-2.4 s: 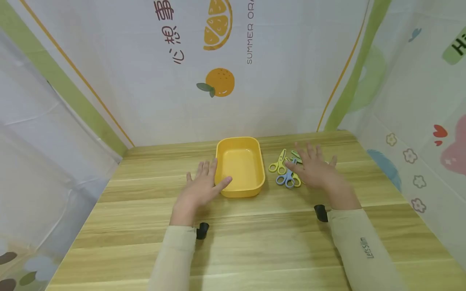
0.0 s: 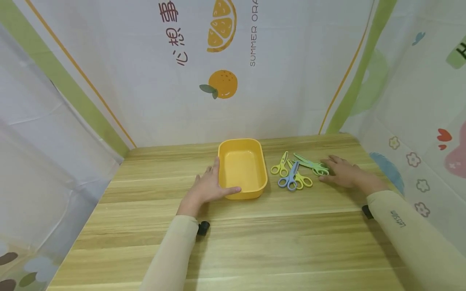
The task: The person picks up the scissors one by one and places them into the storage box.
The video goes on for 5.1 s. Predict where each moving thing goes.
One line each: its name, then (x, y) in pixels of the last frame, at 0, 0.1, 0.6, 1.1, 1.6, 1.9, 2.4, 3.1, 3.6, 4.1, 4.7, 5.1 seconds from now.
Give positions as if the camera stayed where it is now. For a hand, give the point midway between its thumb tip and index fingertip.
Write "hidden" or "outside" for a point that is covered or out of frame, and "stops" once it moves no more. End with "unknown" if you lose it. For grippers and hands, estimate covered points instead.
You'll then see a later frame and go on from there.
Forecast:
light green scissors: (311, 163) (312, 164) (314, 163) (313, 155) (301, 148) (288, 145) (263, 151) (249, 165) (249, 176) (233, 181) stops
right hand: (316, 168) (317, 169) (318, 169) (316, 160) (303, 153) (291, 152) (267, 159) (253, 170) (248, 178) (248, 174) (260, 161) (278, 149)

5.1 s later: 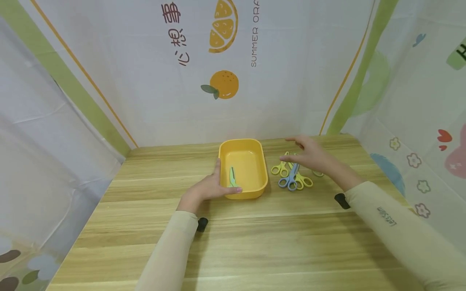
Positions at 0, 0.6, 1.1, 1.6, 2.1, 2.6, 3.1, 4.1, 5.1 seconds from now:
light green scissors: (317, 172) (317, 172) (317, 172) (317, 172) (317, 172) (316, 165) (317, 164) (313, 152) (273, 142)
right hand: (279, 149) (301, 147) (314, 157) (314, 166) (314, 167) (314, 169) (314, 168) (311, 157) (271, 149)

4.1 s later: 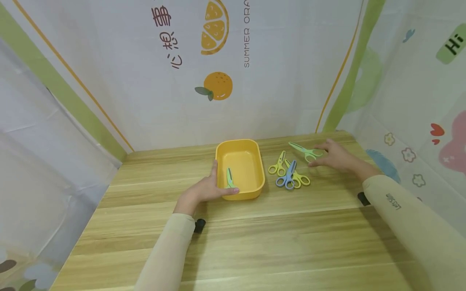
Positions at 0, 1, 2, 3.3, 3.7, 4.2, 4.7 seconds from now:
light green scissors: (307, 151) (267, 142) (245, 153) (243, 178) stops
right hand: (307, 155) (266, 149) (243, 161) (238, 169) (239, 161) (247, 154) (260, 155)

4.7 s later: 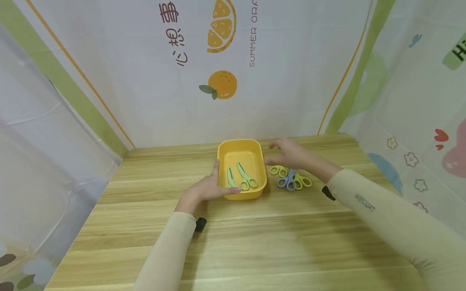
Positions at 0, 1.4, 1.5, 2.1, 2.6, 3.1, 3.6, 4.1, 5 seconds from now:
blue scissors: (289, 178) (291, 174) (292, 174) (297, 173) (298, 173) (298, 173) (299, 171) (301, 165) (288, 147)
right hand: (263, 155) (285, 186) (288, 185) (294, 176) (294, 174) (296, 184) (298, 183) (297, 173) (284, 156)

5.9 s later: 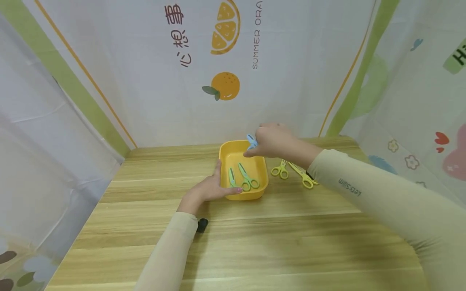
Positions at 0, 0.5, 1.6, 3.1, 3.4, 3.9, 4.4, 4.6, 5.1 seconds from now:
blue scissors: (252, 142) hidden (242, 173) stops
right hand: (250, 154) (234, 163) (236, 162) (276, 153) (281, 153) (293, 163) (303, 175) (303, 178) (302, 181)

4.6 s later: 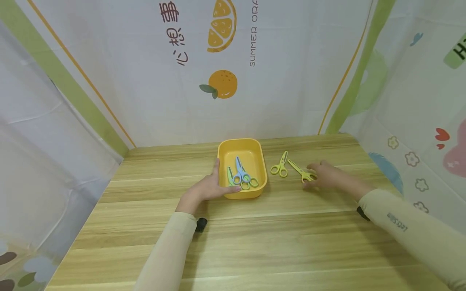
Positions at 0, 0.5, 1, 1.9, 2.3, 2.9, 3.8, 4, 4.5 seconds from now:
yellow scissors: (304, 174) (304, 174) (304, 174) (304, 172) (304, 165) (287, 150) (258, 143) (250, 145) (238, 151)
right hand: (302, 177) (301, 180) (301, 180) (302, 179) (301, 171) (284, 159) (256, 150) (248, 152) (236, 155)

